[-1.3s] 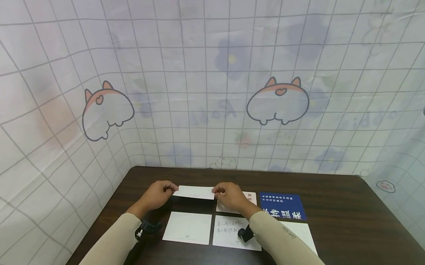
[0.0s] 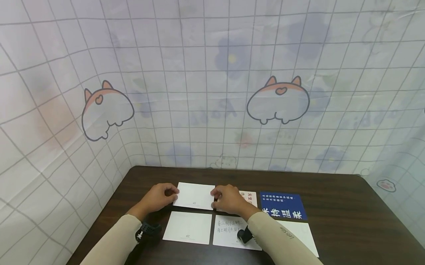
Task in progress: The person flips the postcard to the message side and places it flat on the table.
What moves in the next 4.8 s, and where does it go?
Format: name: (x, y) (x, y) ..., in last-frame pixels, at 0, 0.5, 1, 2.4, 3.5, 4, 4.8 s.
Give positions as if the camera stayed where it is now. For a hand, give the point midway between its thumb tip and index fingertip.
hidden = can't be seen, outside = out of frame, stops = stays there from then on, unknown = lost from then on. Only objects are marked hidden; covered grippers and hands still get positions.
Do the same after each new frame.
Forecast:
left hand: (179, 193) (178, 195) (179, 195) (190, 191) (206, 193) (211, 193) (215, 193)
right hand: (211, 198) (210, 199) (210, 199) (219, 195) (234, 196) (238, 197) (248, 197)

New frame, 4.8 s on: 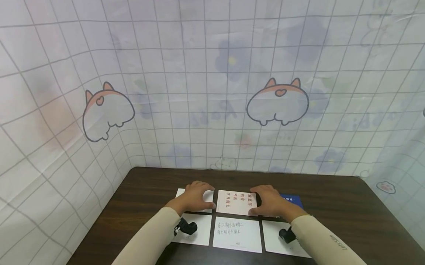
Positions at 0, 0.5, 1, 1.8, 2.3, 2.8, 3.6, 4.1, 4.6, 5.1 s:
pale pink postcard with red characters: (237, 202) (237, 202) (237, 202) (237, 202) (237, 201) (237, 201) (237, 199) (238, 197) (238, 195) (238, 193)
left hand: (215, 194) (216, 196) (218, 196) (219, 197) (219, 196) (219, 194) (218, 186) stops
right hand: (248, 198) (251, 200) (251, 200) (251, 201) (251, 200) (251, 198) (255, 189) stops

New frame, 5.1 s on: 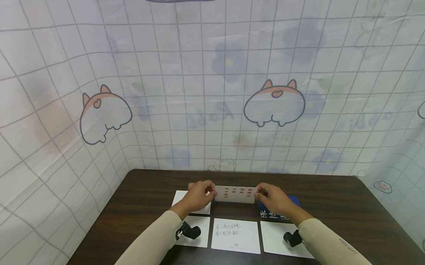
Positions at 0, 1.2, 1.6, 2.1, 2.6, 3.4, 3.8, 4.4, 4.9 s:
pale pink postcard with red characters: (236, 194) (236, 196) (236, 196) (236, 197) (236, 200) (236, 203) stops
left hand: (215, 190) (216, 193) (216, 193) (218, 194) (218, 196) (218, 200) stops
right hand: (253, 193) (255, 196) (254, 197) (252, 197) (251, 200) (250, 203) (250, 203) (250, 203) (254, 202)

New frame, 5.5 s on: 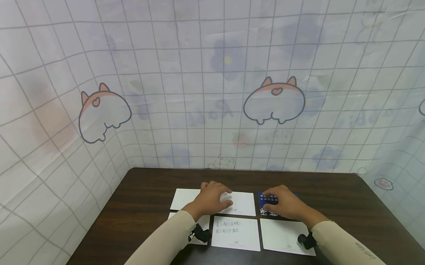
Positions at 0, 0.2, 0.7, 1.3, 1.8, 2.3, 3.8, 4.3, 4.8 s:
left hand: (231, 195) (235, 196) (243, 197) (249, 198) (252, 198) (255, 198) (258, 199) (259, 197) (260, 194)
right hand: (260, 199) (263, 199) (269, 200) (278, 201) (284, 202) (291, 201) (292, 202) (292, 200) (293, 196)

